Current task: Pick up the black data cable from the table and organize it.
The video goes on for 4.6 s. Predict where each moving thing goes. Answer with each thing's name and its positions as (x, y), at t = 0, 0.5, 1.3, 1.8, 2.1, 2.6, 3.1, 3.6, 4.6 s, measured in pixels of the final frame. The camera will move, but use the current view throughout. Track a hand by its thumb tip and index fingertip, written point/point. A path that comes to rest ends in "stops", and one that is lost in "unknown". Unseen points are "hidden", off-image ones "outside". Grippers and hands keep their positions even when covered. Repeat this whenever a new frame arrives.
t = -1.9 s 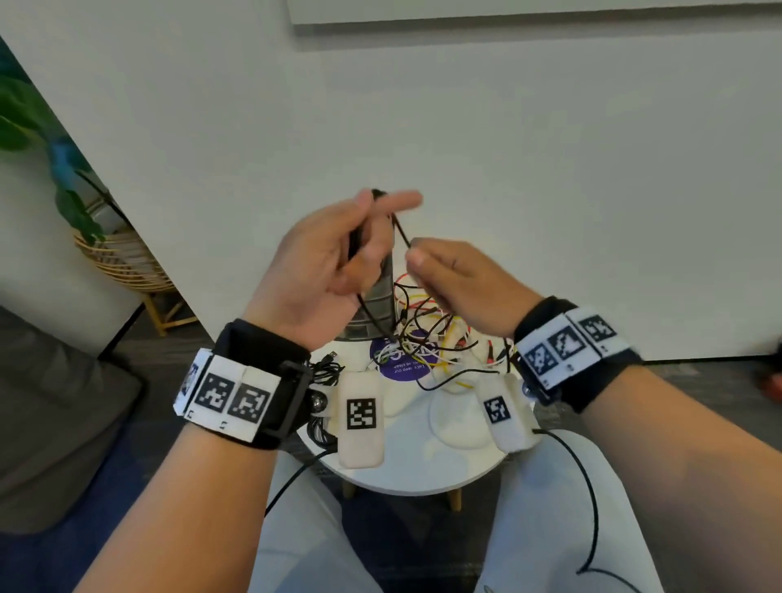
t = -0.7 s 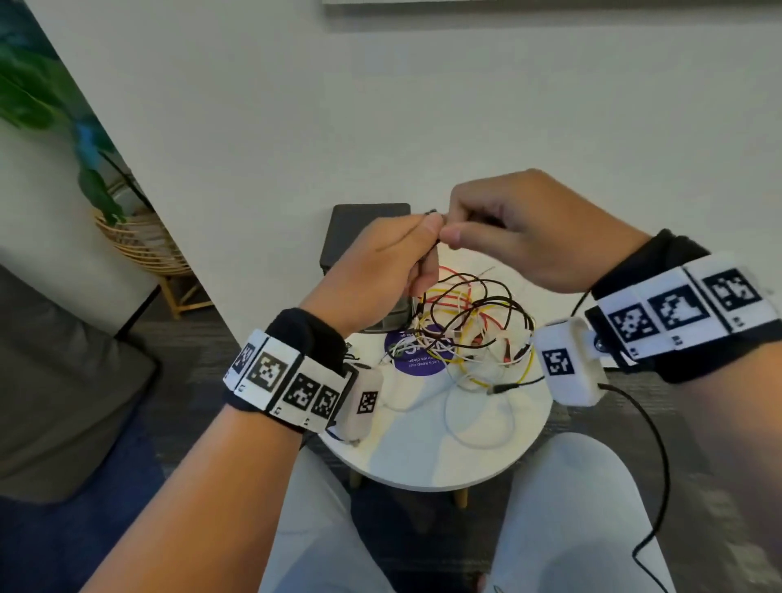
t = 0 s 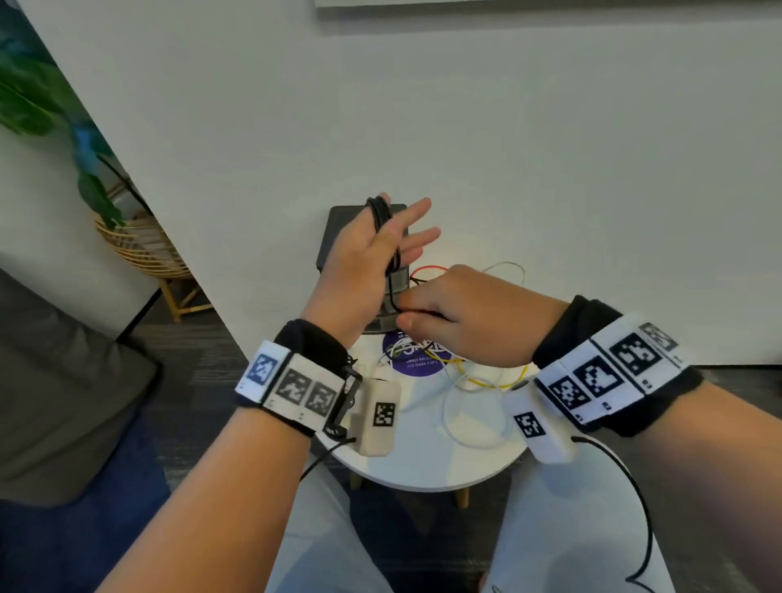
thin black USB cable: (386, 232) (400, 260) (400, 299) (408, 334) (420, 338) (422, 312) (421, 301) (422, 313) (426, 324)
left hand: (397, 222)/(416, 216) (395, 243)/(433, 249) (385, 273)/(410, 298) (398, 288)/(403, 307) (420, 301)/(418, 313) (413, 270)/(421, 276) (399, 263)/(407, 267) (407, 269)/(412, 275) (420, 287)/(424, 282)
right hand: (398, 318)/(424, 335) (454, 260)/(453, 285) (399, 307)/(393, 286) (415, 301)/(406, 306) (439, 299)/(432, 304) (438, 278)/(427, 283) (409, 309)/(408, 281) (427, 309)/(447, 279) (411, 333)/(412, 315)

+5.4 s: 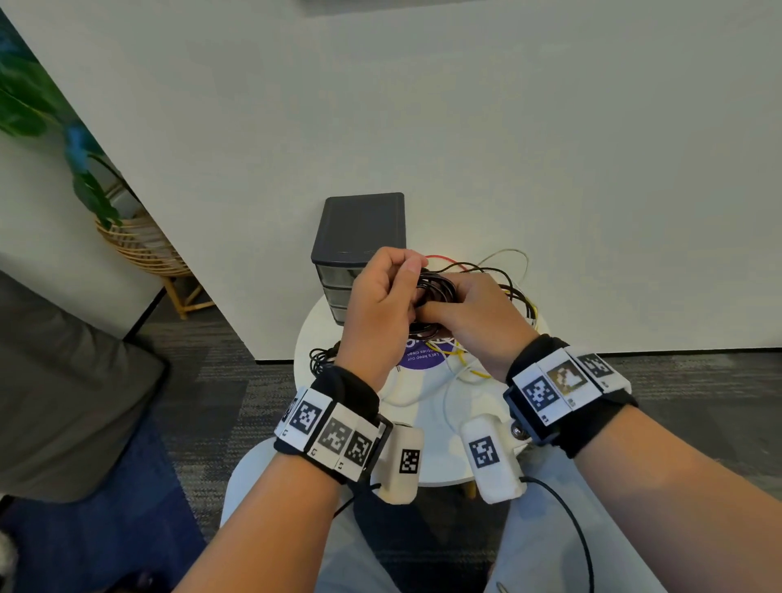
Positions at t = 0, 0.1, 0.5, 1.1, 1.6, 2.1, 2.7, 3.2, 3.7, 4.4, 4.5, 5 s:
thin black USB cable: (434, 296) (428, 291) (426, 286) (422, 264) (418, 275) (429, 320) (420, 346) (415, 345) (432, 317) (445, 287) (447, 288) (435, 290)
left hand: (410, 262)/(424, 265) (407, 260)/(420, 263) (404, 251)/(416, 254) (402, 227)/(418, 230) (392, 227)/(412, 233) (420, 271)/(426, 280) (406, 313)/(400, 314) (398, 309)/(403, 309) (400, 315)/(412, 284) (449, 325)/(457, 313) (437, 312)/(447, 304) (422, 297)/(430, 310)
right hand: (414, 312)/(410, 307) (413, 296)/(409, 295) (422, 290)/(417, 272) (427, 264)/(414, 243) (413, 256)/(405, 227) (425, 287)/(432, 309) (409, 360)/(407, 357) (403, 374)/(392, 351) (440, 319)/(440, 321) (451, 294)/(453, 299) (450, 295)/(449, 295) (442, 312)/(437, 304)

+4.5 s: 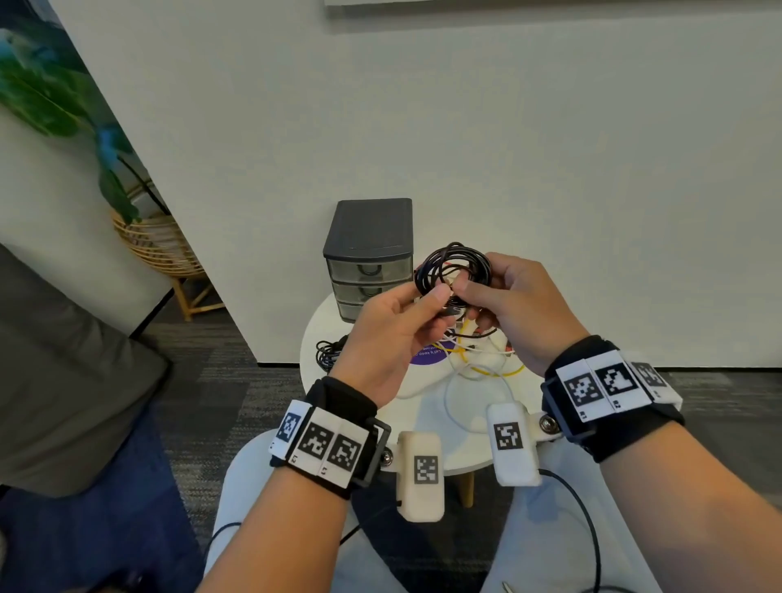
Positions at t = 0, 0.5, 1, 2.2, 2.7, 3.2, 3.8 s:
thin black USB cable: (452, 273) (440, 274) (460, 277) (462, 287) (447, 283) (465, 294) (445, 291)
left hand: (442, 293)/(451, 287) (429, 280)/(436, 294) (442, 277)/(454, 282) (445, 285)/(455, 296) (430, 283)/(438, 294) (449, 292)/(451, 303) (425, 292)/(437, 301)
right hand: (455, 280)/(454, 282) (447, 296)/(443, 289) (447, 289)/(444, 286) (475, 279)/(464, 294) (485, 278)/(452, 282) (460, 294)/(452, 304) (488, 287)/(452, 284)

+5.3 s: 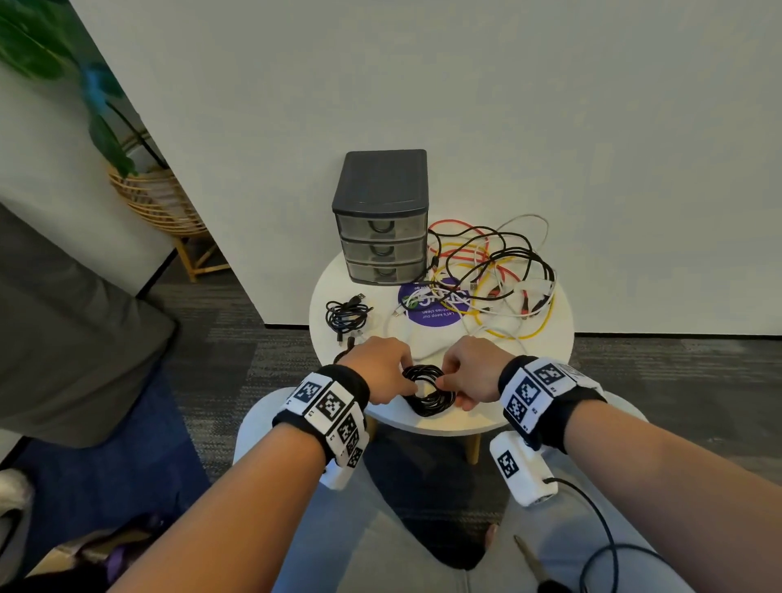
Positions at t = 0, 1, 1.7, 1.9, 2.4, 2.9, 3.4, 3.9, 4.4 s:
thick black cable with white tag: (491, 269) (492, 262) (467, 116) (456, 156) (456, 170) (387, 143) (420, 107) (393, 78) (455, 126)
left hand: (419, 388)/(410, 371) (448, 284)/(440, 282) (442, 185)/(441, 198) (417, 159)/(411, 186) (460, 131)/(486, 146) (362, 81)/(369, 64) (403, 94)/(464, 103) (413, 101)/(425, 73) (450, 80)/(499, 128)
right hand: (435, 380)/(444, 387) (539, 263)/(555, 266) outside (551, 62)/(536, 54) (523, 151)/(511, 109) (435, 187)/(427, 196) (468, 47)/(476, 78) (439, 143)/(464, 168) (495, 49)/(514, 109)

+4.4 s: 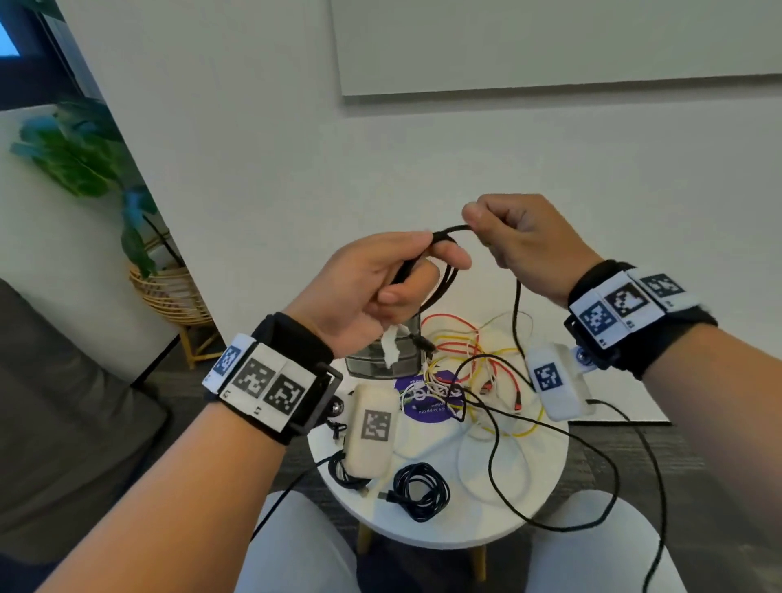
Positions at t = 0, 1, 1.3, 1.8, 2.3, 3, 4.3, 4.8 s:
thick black cable with white tag: (434, 263) (392, 268) (436, 277) (404, 263) (422, 245) (425, 247) (406, 288) (447, 245)
left hand: (426, 235)/(468, 267) (395, 234)/(416, 230) (445, 247)/(489, 285) (410, 233)/(429, 234) (409, 212)/(465, 233) (436, 256)/(446, 215) (406, 243)/(432, 245) (446, 244)/(465, 265)
right hand: (462, 207)/(481, 248) (440, 333)/(466, 365) (476, 221)/(516, 250) (428, 332)/(432, 347) (498, 237)/(497, 268) (443, 352)/(462, 366) (437, 365)/(459, 373) (472, 243)/(515, 241)

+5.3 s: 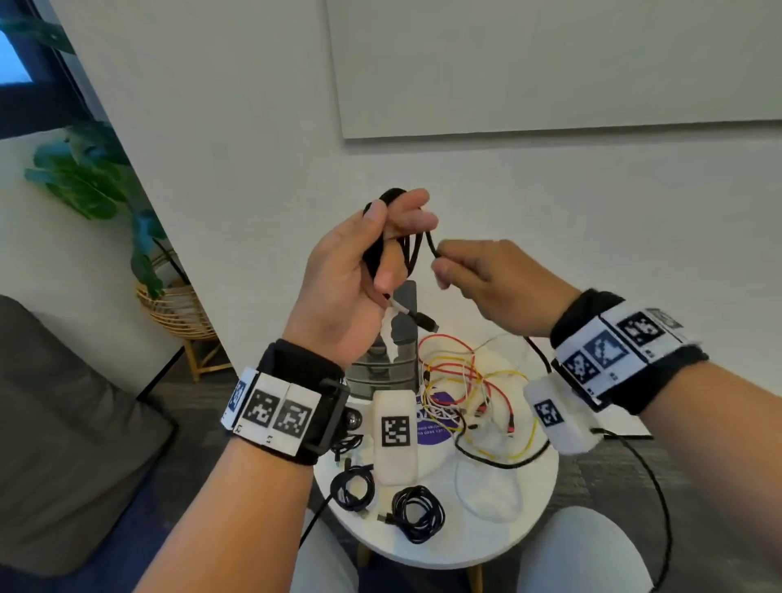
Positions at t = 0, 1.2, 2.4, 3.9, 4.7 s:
thick black cable with white tag: (389, 238) (392, 267) (430, 277) (402, 308) (434, 323)
left hand: (374, 206)/(417, 201) (388, 239)/(415, 235) (415, 257)/(445, 261) (377, 270)/(396, 270) (412, 290)/(433, 289)
right hand: (437, 262)/(448, 287) (430, 315)/(442, 329) (442, 248)/(428, 273) (458, 325)/(446, 331) (451, 313)/(437, 298)

